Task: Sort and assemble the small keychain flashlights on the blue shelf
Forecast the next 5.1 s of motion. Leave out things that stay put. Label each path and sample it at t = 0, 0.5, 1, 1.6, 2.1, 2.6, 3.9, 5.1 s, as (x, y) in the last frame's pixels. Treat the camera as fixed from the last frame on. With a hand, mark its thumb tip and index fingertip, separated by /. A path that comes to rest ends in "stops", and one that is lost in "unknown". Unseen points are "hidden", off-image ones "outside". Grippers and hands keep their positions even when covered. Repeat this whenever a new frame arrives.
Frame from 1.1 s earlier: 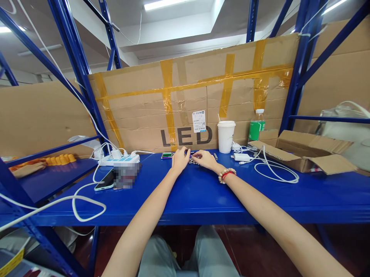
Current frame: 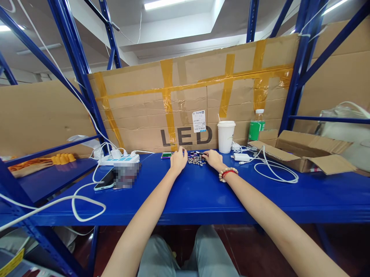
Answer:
left hand: (185, 150)/(185, 152) (185, 150)/(185, 151) (185, 150)/(185, 151) (186, 151)/(185, 152) (185, 151)/(185, 152) (171, 159)/(170, 158) (170, 162)/(172, 160) (184, 151)/(185, 153)
right hand: (203, 155)/(202, 157) (204, 156)/(202, 155) (204, 154)/(200, 154) (213, 143)/(212, 145) (219, 148)/(217, 151) unknown

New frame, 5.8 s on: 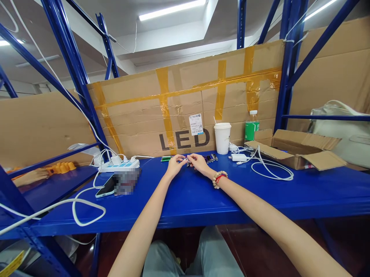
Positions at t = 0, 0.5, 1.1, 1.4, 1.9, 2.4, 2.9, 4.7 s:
left hand: (187, 161)/(186, 159) (187, 158)/(185, 166) (180, 156)/(181, 163) (181, 158)/(182, 163) (183, 159)/(186, 164) stops
right hand: (187, 155)/(187, 160) (187, 157)/(187, 157) (182, 163)/(182, 159) (183, 164)/(182, 166) (186, 165)/(189, 169) (186, 162)/(188, 168) (187, 157)/(183, 158) (194, 157)/(193, 157)

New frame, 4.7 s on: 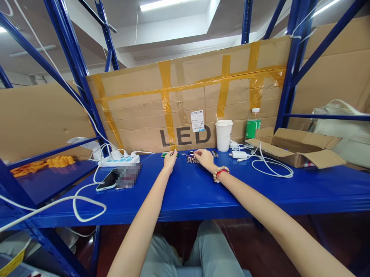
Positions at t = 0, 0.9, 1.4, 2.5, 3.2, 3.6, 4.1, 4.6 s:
right hand: (195, 153)/(193, 154) (193, 157)/(191, 156) (191, 153)/(189, 155) (188, 150)/(186, 152) (190, 156)/(189, 158) (194, 155)/(193, 154) (191, 159)/(189, 159) (190, 160)/(188, 161)

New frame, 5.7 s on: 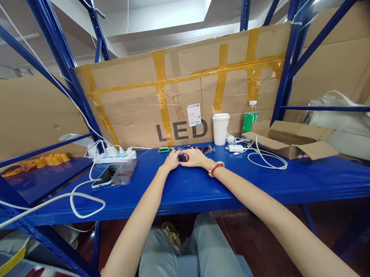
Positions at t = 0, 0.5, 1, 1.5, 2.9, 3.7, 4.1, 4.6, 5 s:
purple keychain flashlight: (182, 158) (178, 158) (171, 148) (171, 147) (180, 149) hidden hidden hidden hidden
left hand: (178, 159)/(183, 155) (176, 158)/(177, 157) (171, 151)/(170, 149) (171, 150)/(170, 148) (183, 152)/(182, 152) (176, 151)/(177, 148) (176, 152)/(177, 149) (174, 153)/(176, 150) (167, 152)/(170, 150)
right hand: (181, 163)/(179, 157) (183, 161)/(181, 161) (176, 161)/(177, 161) (176, 163)/(175, 164) (181, 148)/(180, 150) (191, 152)/(188, 151) (195, 149)/(191, 152) (215, 138)/(216, 137) (216, 141)/(219, 137)

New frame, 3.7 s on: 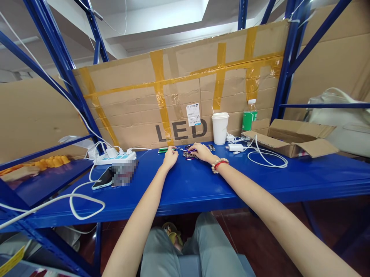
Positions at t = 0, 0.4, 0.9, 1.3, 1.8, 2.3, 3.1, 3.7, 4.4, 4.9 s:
left hand: (175, 152)/(177, 148) (176, 152)/(177, 149) (174, 153)/(175, 150) (167, 152)/(169, 150) (174, 156)/(176, 152) (173, 157)/(173, 153) (179, 158)/(183, 159) (178, 160)/(182, 162) stops
right hand: (191, 152)/(188, 151) (195, 148)/(191, 151) (215, 137)/(215, 136) (216, 140)/(219, 137) (214, 147)/(211, 142) (212, 147)/(208, 144) (187, 154)/(184, 157) (188, 155)/(184, 159) stops

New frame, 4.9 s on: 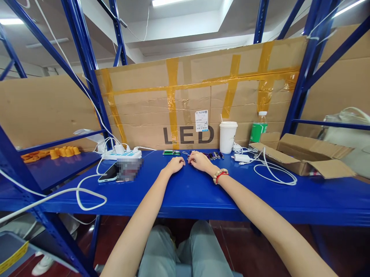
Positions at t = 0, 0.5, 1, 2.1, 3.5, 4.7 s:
green keychain flashlight: (176, 153) (176, 153) (176, 153) (176, 153) (176, 153) (189, 157)
left hand: (181, 162)/(185, 166) (181, 163)/(186, 165) (181, 163)/(185, 165) (173, 160)/(174, 159) (177, 160)/(177, 161) (194, 158)/(191, 156)

